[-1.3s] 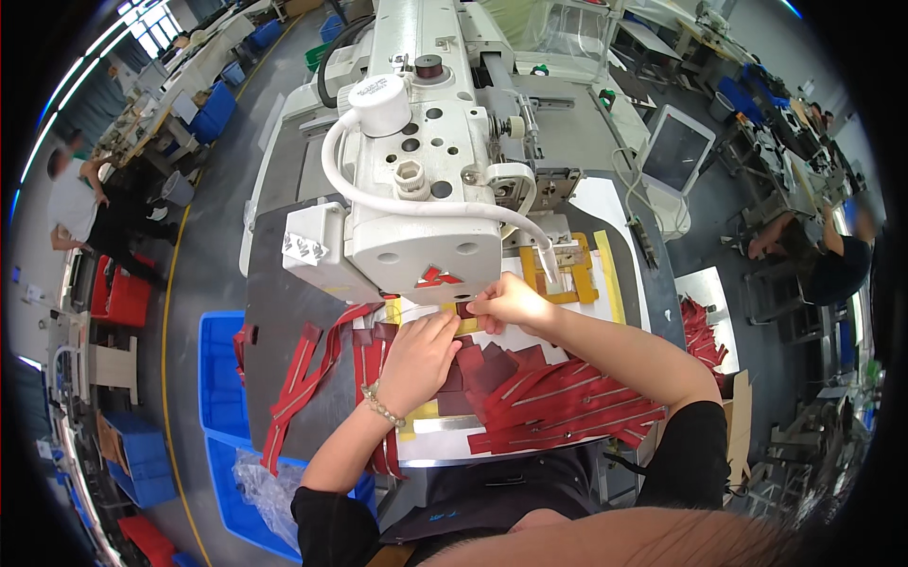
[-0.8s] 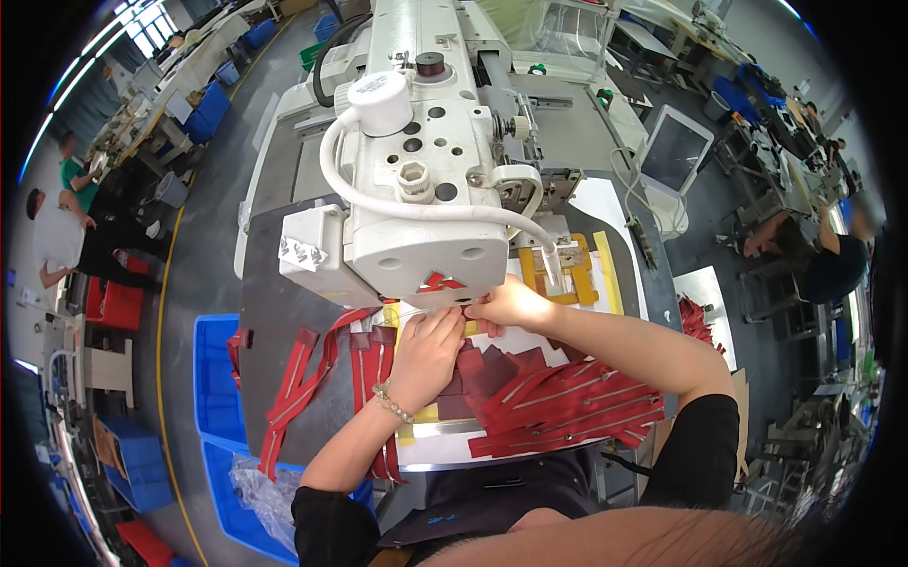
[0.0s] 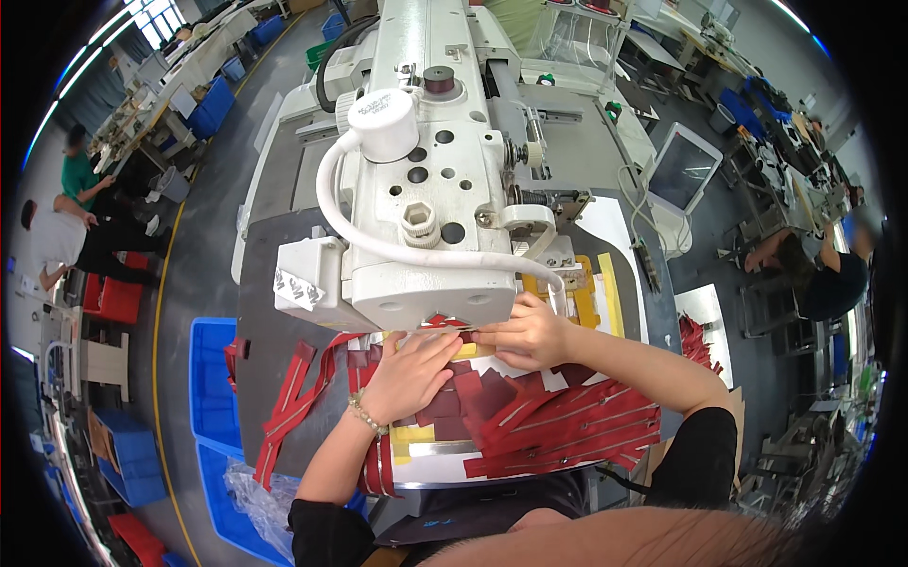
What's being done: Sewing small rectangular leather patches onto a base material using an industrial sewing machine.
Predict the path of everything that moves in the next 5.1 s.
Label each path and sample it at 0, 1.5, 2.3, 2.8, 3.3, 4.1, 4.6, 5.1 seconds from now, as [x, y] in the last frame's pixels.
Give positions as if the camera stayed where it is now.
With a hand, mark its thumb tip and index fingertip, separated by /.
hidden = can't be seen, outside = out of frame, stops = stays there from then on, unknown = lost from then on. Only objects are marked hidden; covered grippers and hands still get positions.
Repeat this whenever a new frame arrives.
red zipper: hidden [554, 449] [546, 346] [519, 325] [524, 325] [571, 312] [595, 297] [595, 297]
left hand: [449, 373]/[456, 343] [514, 474]/[514, 460] [485, 354]/[491, 334] [514, 401]/[508, 348] [518, 405]/[506, 344] [504, 412]/[511, 388] [492, 405]/[491, 371] [491, 408]/[495, 375]
right hand: [503, 352]/[483, 340] [591, 457]/[589, 440] [585, 341]/[574, 338] [565, 308]/[555, 307] [557, 323]/[553, 310] [501, 310]/[490, 300] [538, 352]/[512, 340] [529, 357]/[507, 337]

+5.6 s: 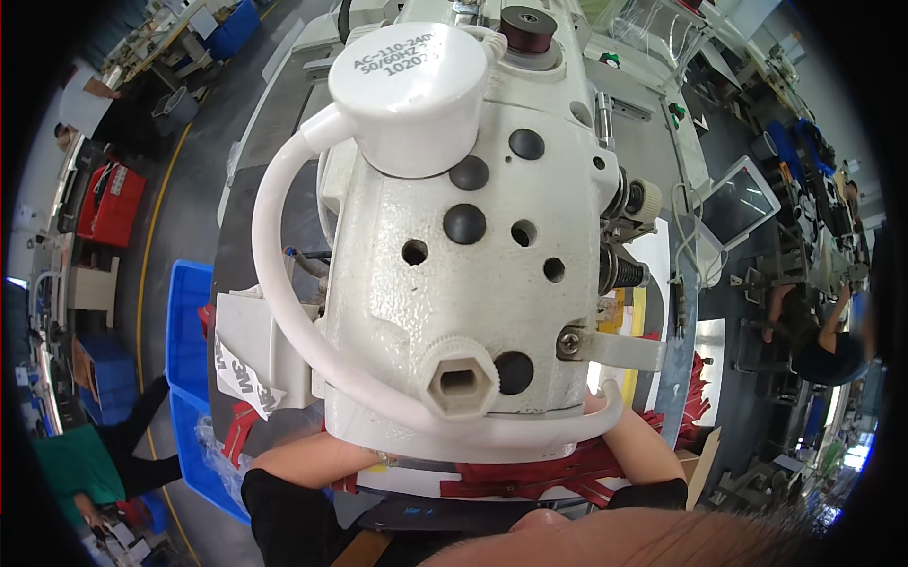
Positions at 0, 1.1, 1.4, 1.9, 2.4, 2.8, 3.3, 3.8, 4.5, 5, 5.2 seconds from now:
left hand: [481, 435]/[488, 396] [484, 423]/[492, 388] [487, 420]/[495, 383] [493, 424]/[498, 385] [511, 438]/[501, 386] [508, 427]/[510, 380] [501, 413]/[517, 375] [477, 414]/[499, 383] [465, 411]/[494, 387] [486, 427]/[494, 390] [447, 393]/[460, 368]
right hand: [530, 381]/[524, 354] [522, 390]/[512, 361] [523, 383]/[509, 361] [520, 384]/[511, 358] [530, 385]/[517, 357] [523, 390]/[510, 359] [526, 389]/[509, 361] [525, 385]/[509, 361] [525, 386]/[511, 365] [517, 383]/[498, 366] [515, 382]/[497, 365]

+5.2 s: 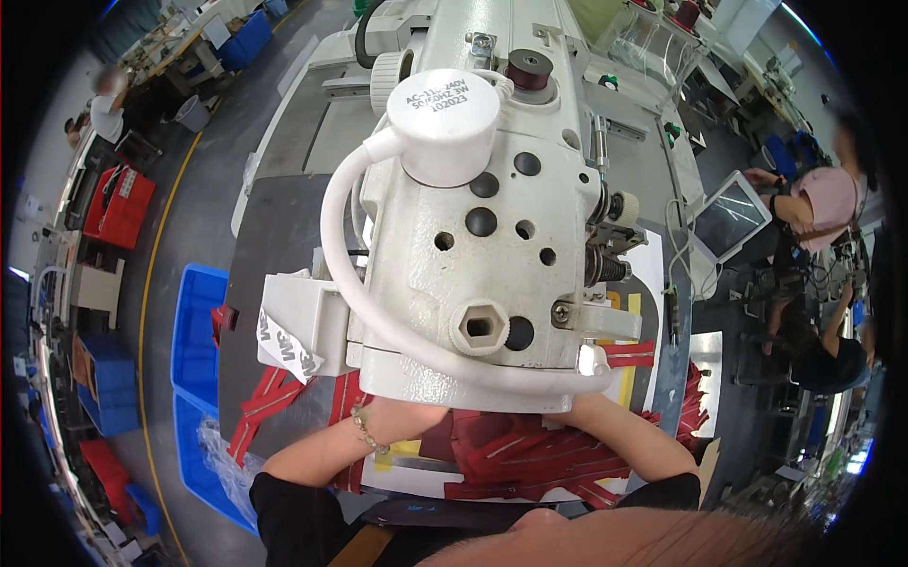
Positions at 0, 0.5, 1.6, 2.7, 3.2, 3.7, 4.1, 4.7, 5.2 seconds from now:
left hand: [454, 396]/[467, 373] [446, 385]/[461, 365] [451, 379]/[458, 350] [445, 368]/[460, 343] [447, 368]/[459, 342] [434, 349]/[428, 326] [447, 347]/[445, 315] [436, 351]/[429, 317] [448, 374]/[432, 342]
right hand: [519, 386]/[502, 369] [519, 385]/[510, 370] [501, 383]/[492, 357] [496, 379]/[488, 354] [498, 377]/[491, 358] [486, 365]/[491, 356] [493, 356]/[501, 350] [492, 360]/[496, 351] [502, 382]/[503, 373]

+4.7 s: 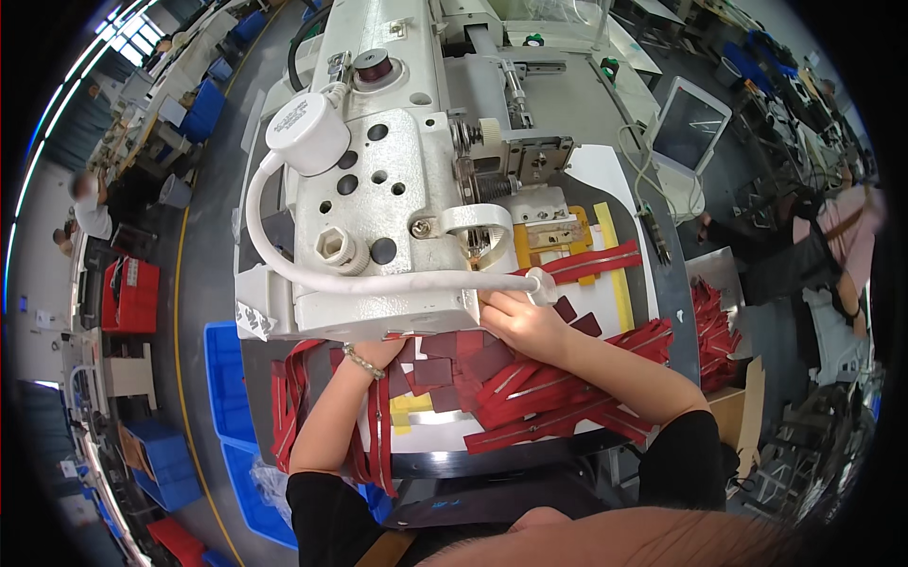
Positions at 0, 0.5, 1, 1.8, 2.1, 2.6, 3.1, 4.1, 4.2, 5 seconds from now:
red zipper: [560, 269] [560, 269] [560, 269] [578, 279] [582, 280] [590, 281] [602, 287] [325, 373] stops
left hand: [437, 334]/[424, 305] [450, 351]/[430, 326] [451, 354]/[433, 332] [424, 341]/[428, 321] [429, 334]/[428, 314] [395, 334]/[392, 328] [406, 358]/[410, 354] [248, 378]/[233, 348] [254, 377]/[237, 347] [406, 406]/[393, 381]
right hand: [487, 326]/[487, 316] [499, 343]/[496, 334] [490, 277]/[496, 231] [502, 315]/[510, 308] [485, 316]/[485, 301] [473, 309]/[467, 291] [508, 341]/[521, 334] [419, 509]/[387, 477] [439, 507]/[409, 482] [545, 433]/[528, 395]

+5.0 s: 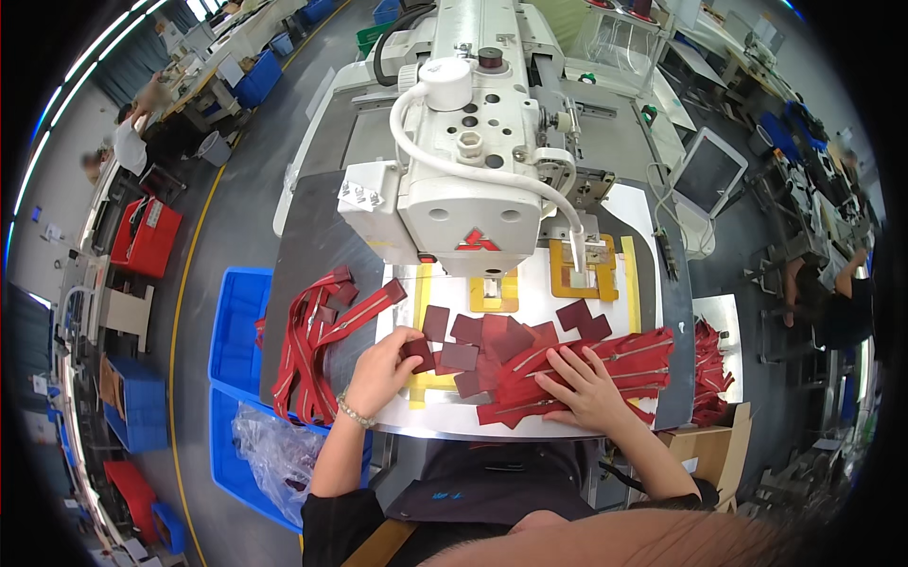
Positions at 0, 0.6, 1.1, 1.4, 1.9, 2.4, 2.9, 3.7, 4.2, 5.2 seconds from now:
dark red leather patch: [417, 354] [519, 417] [512, 387] [515, 382] [512, 378] [516, 379] [513, 377] [504, 382] [491, 287] [494, 290]
left hand: [421, 365]/[415, 339] [494, 441]/[512, 433] [509, 399]/[503, 393] [508, 386]/[499, 386] [506, 379]/[495, 381] [505, 380]/[494, 383] [507, 381]/[494, 390] [500, 387]/[481, 389] [468, 310]/[474, 291] [473, 316]/[483, 296]
right hand: [545, 418]/[537, 374] [518, 403]/[521, 405] [519, 395]/[522, 394] [514, 397]/[517, 386] [514, 388]/[517, 386] [521, 384]/[521, 387] [519, 381]/[519, 387] [508, 387]/[519, 388] [493, 286]/[499, 298] [515, 304]/[511, 294]

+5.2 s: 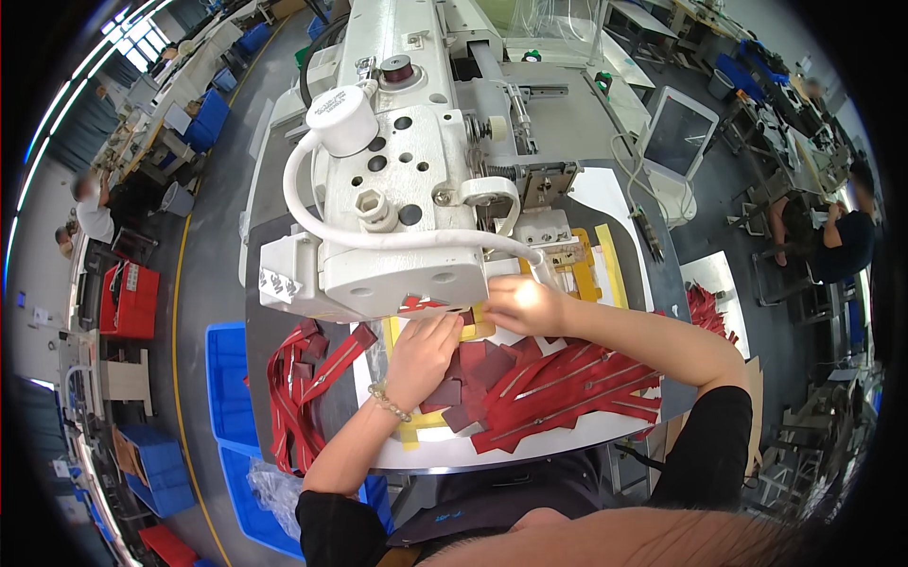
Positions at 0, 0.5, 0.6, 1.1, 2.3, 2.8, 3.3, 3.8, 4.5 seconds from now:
red zipper: hidden hidden hidden hidden [561, 356] [561, 347] [551, 303] [532, 298] [539, 302]
left hand: [451, 344]/[457, 321] [446, 350]/[452, 325] [441, 351]/[452, 327] [408, 347]/[427, 338] [517, 366]/[518, 357] [530, 344]/[519, 345] [504, 343]/[507, 311] [529, 372]/[514, 316] [530, 376]/[511, 321]
right hand: [494, 321]/[488, 312] [503, 331]/[480, 322] [502, 331]/[478, 322] [507, 336]/[483, 323] [595, 339]/[595, 332] [588, 350]/[594, 347] [585, 282]/[598, 298] [575, 278]/[587, 289] [617, 295]/[610, 277]

